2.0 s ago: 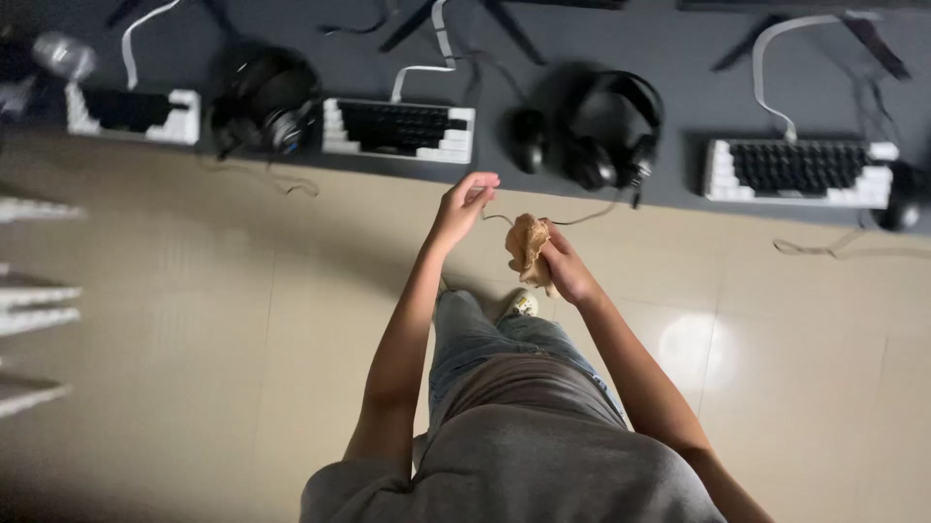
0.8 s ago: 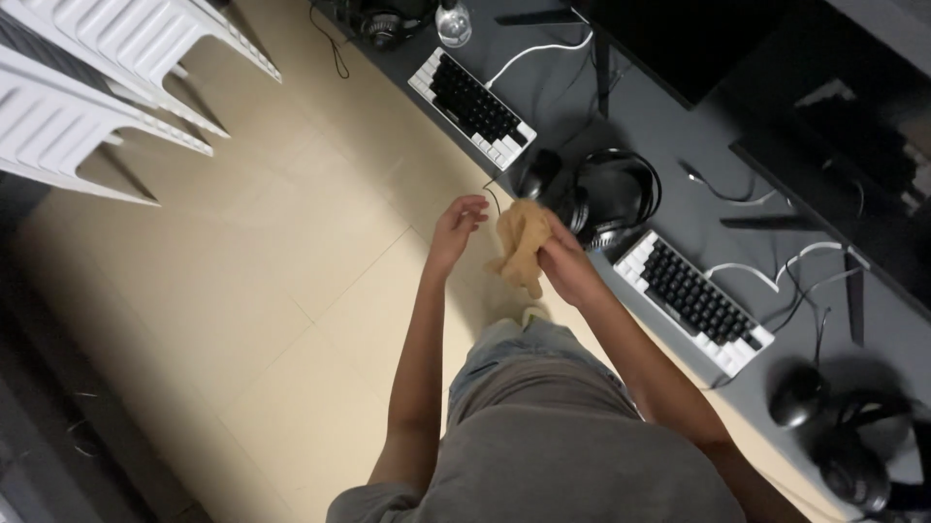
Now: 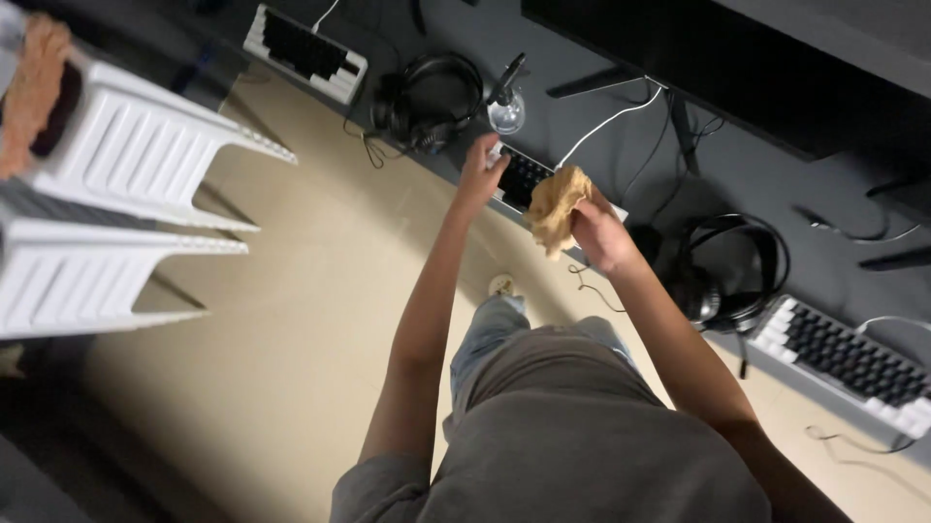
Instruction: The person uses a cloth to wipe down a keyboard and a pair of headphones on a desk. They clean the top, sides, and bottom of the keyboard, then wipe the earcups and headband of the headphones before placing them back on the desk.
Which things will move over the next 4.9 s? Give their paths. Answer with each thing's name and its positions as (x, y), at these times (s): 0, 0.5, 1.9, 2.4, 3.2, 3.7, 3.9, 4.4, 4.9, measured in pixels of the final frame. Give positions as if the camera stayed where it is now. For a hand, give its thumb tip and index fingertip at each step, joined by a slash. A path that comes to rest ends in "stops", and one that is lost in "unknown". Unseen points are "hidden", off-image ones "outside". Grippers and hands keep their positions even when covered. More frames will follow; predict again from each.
tan cleaning cloth: (557, 208) (563, 190) (709, 275) (782, 411) (762, 439) (800, 451) (801, 451) (758, 437) (774, 450)
clear spray bottle with black nozzle: (506, 105) (519, 92) (724, 240) (868, 429) (780, 457) (748, 423) (716, 400) (746, 406) (710, 386)
left hand: (506, 157)/(495, 135) (530, 120)/(516, 94) (659, 219)/(668, 220) (760, 367)/(770, 361) (727, 422)/(729, 420) (721, 409)/(722, 414) (700, 398)/(697, 395) (746, 407)/(740, 409) (729, 401)/(717, 399)
right hand: (579, 199)/(564, 176) (586, 181)/(578, 159) (722, 311)/(737, 260) (804, 426)/(815, 417) (792, 453)/(791, 434) (847, 462)/(828, 447) (847, 463)/(826, 446) (779, 459)/(782, 452) (801, 478)/(804, 474)

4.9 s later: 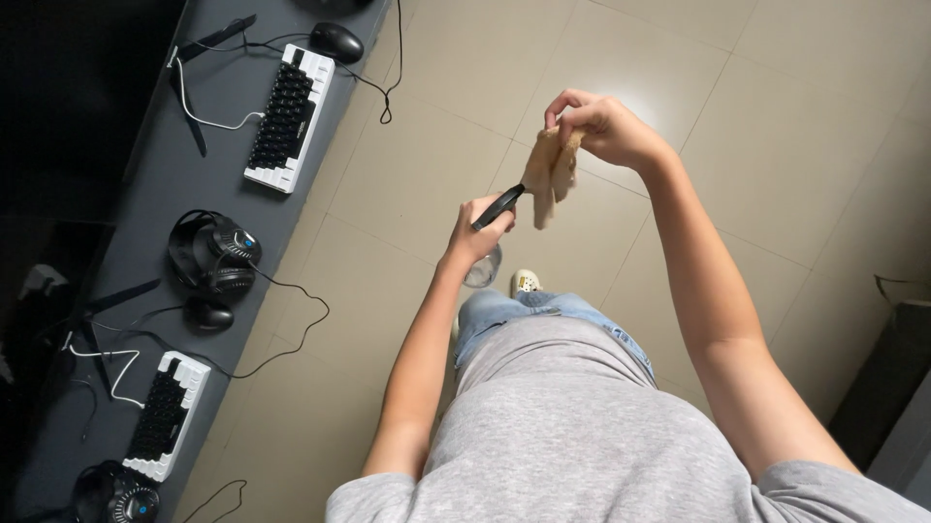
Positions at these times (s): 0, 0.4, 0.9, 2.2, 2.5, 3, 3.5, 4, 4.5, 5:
tan cleaning cloth: (548, 173) (562, 135) (521, 189) (408, 214) (394, 199) (367, 175) (350, 179) (327, 144) (281, 133) (277, 117)
clear spray bottle with black nozzle: (486, 247) (489, 242) (482, 225) (323, 210) (326, 204) (293, 218) stops
white keyboard cable: (128, 354) (128, 354) (128, 354) (128, 354) (128, 354) (128, 354) (128, 354) (110, 102) (110, 95) (131, 94)
left hand: (508, 211)/(510, 217) (511, 209)/(510, 212) (490, 194)/(492, 189) (301, 197)/(259, 219) (304, 196)/(252, 221) (374, 198)/(362, 187) (318, 162)/(312, 155) (282, 151)/(256, 139) (284, 144)/(284, 141) (285, 141)/(278, 138)
right hand: (576, 140)/(567, 146) (572, 115)/(579, 121) (518, 162)/(500, 158) (390, 195)/(378, 191) (384, 181)/(379, 178) (343, 144)/(322, 154) (352, 167)/(349, 172) (317, 109)/(310, 114) (257, 124)/(250, 119) (255, 105)/(252, 104)

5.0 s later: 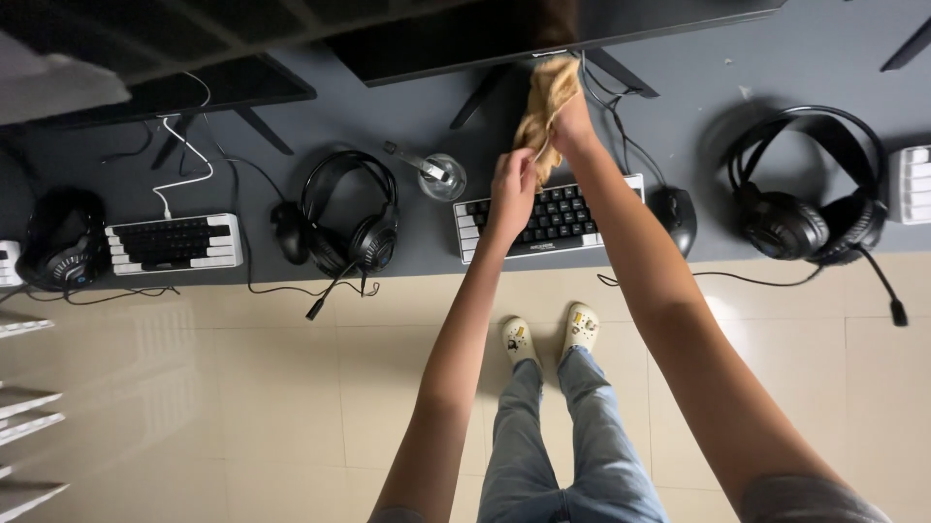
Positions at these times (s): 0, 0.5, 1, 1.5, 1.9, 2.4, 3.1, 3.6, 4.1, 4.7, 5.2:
tan cleaning cloth: (547, 110) (543, 174) (528, 178) (540, 172) (547, 189) (546, 190) (619, 213) (513, 284) (551, 292) (572, 289) (590, 302)
black and white keyboard: (550, 218) (550, 218) (550, 218) (550, 218) (550, 218) (550, 218) (547, 254) (533, 264) (527, 280) (545, 271) (554, 262)
white keyboard cable: (543, 134) (532, 119) (525, 121) (521, 129) (517, 145) (504, 151) (541, 147) stops
left hand: (534, 162)/(531, 150) (530, 138)/(528, 134) (533, 106)/(535, 102) (527, 126)/(524, 126) (517, 125)/(516, 124) (475, 238)/(460, 221) (474, 281)/(459, 261) (480, 307)/(453, 281) (502, 324)/(482, 296) (506, 324)/(537, 267) (575, 288)/(563, 234)
right hand: (545, 76)/(543, 68) (526, 172)/(523, 160) (514, 186)/(515, 165) (536, 177)/(539, 168) (547, 194)/(540, 189) (537, 206)/(535, 191) (590, 203)/(616, 174) (478, 309)/(492, 265) (506, 294)/(543, 257) (515, 320)/(542, 280) (525, 323)/(569, 255)

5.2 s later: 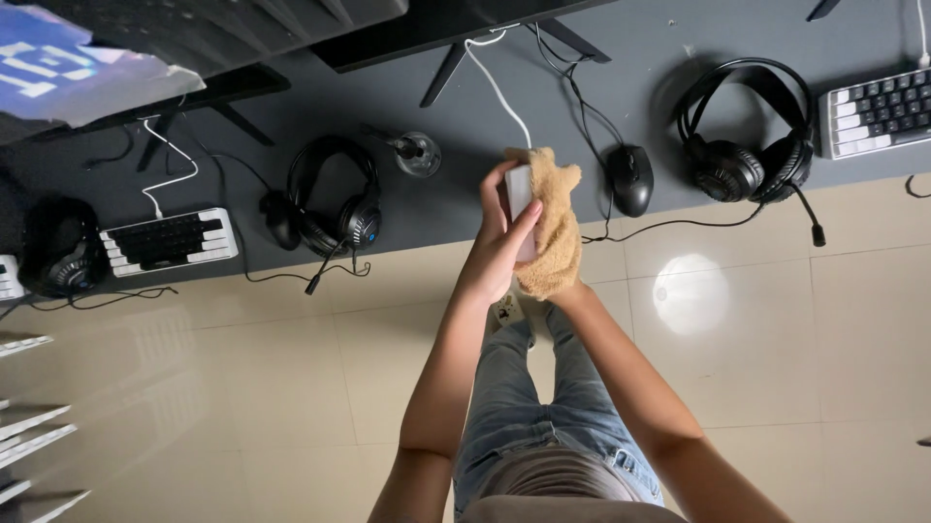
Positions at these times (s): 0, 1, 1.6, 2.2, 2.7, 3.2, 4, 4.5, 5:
tan cleaning cloth: (551, 221) (567, 187) (566, 157) (544, 165) (523, 211) (509, 187) (532, 205) (564, 178) (513, 182)
black and white keyboard: (524, 209) (486, 200) (490, 198) (502, 202) (511, 202) (551, 192) (552, 195) (527, 206) (540, 200)
left hand: (533, 202)/(519, 163) (460, 248)/(439, 198) (450, 240)/(443, 182) (476, 237)/(469, 181) (473, 213)/(469, 180) (496, 204)/(506, 181) (485, 204)/(494, 188) (474, 207)/(485, 196) (478, 206)/(486, 191)
right hand: (498, 250)/(527, 181) (555, 190)/(555, 176) (552, 173)/(545, 138) (512, 188)/(516, 150) (499, 264)/(493, 240) (469, 232)/(479, 192) (488, 269)/(498, 213) (564, 207)/(567, 204) (497, 234)/(514, 204)

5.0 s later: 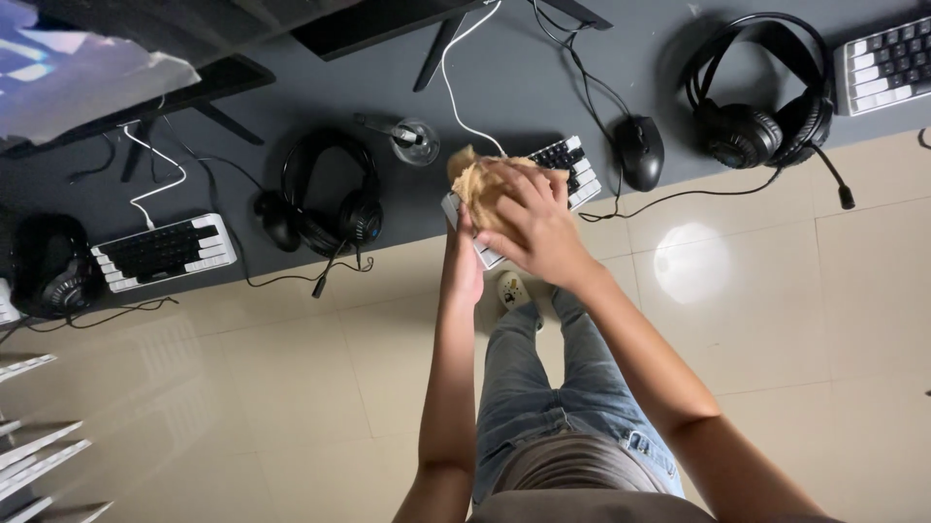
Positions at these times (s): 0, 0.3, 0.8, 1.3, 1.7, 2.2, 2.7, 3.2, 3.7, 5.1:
tan cleaning cloth: (492, 186) (497, 181) (527, 175) (571, 143) (548, 127) (596, 188) (578, 237) (587, 230) (481, 292) (483, 197)
black and white keyboard: (525, 196) (524, 197) (518, 198) (507, 197) (489, 202) (490, 215) (494, 220) (526, 210) (458, 248) (434, 271)
left hand: (461, 210)/(470, 192) (461, 208)/(472, 193) (445, 217)/(461, 202) (439, 210)/(449, 193) (422, 226)/(442, 207) (401, 234)/(427, 216) (390, 259)/(424, 241) (493, 241)/(478, 193) (390, 255)/(403, 226) (364, 286)/(374, 267)
right hand: (480, 242)/(495, 208) (506, 214)/(491, 177) (547, 195)/(528, 177) (566, 170)/(569, 155) (539, 142)/(538, 131) (654, 165)/(597, 156) (570, 209)/(560, 190) (536, 245)/(549, 236) (495, 330)/(480, 320) (487, 211)/(487, 217)

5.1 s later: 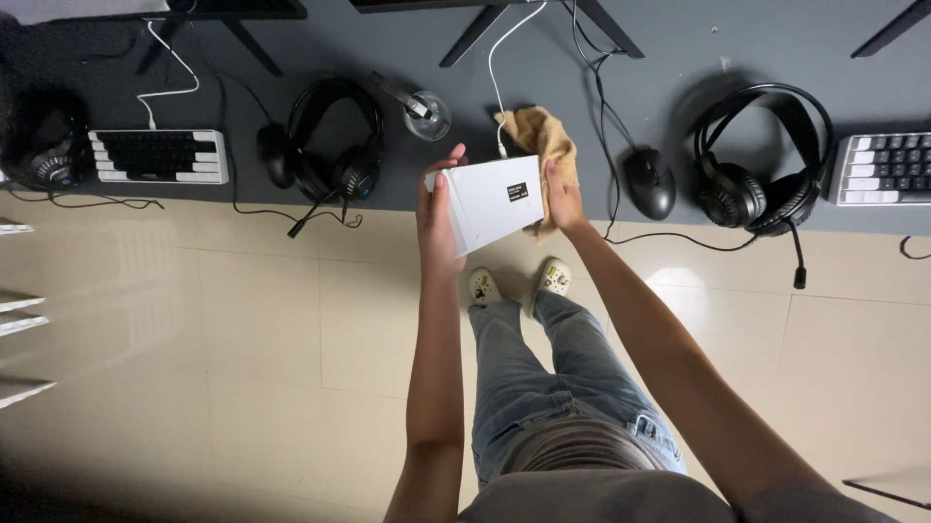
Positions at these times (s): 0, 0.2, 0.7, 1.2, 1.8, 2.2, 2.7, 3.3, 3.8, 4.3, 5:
tan cleaning cloth: (545, 150) (556, 163) (537, 177) (590, 164) (663, 159) (667, 191) (618, 206) (656, 199) (668, 167) (656, 180) (632, 181)
black and white keyboard: (487, 200) (485, 201) (521, 203) (675, 182) outside (850, 215) (655, 175) (647, 164) (602, 144) stops
black mouse cable: (601, 92) (601, 92) (601, 92) (601, 92) (601, 92) (601, 92) (601, 92) (601, 92) (601, 92) (573, 86) (546, 86)
left hand: (440, 177)/(453, 163) (440, 176)/(452, 162) (486, 156)/(490, 138) (586, 226)/(523, 122) (674, 215)/(618, 92) (649, 197)/(637, 93) (614, 193)/(612, 114) (584, 209)/(613, 124) (582, 75)/(582, 68) (564, 63)/(569, 55) (525, 90)/(527, 85)
right hand: (549, 161)/(540, 174) (554, 189)/(554, 182) (543, 213)/(524, 194) (610, 160)/(575, 155) (692, 149)/(663, 140) (671, 146)/(641, 151) (633, 166)/(632, 175) (632, 181)/(638, 180) (697, 156)/(692, 159) (679, 187)/(664, 152) (655, 169)/(643, 150)

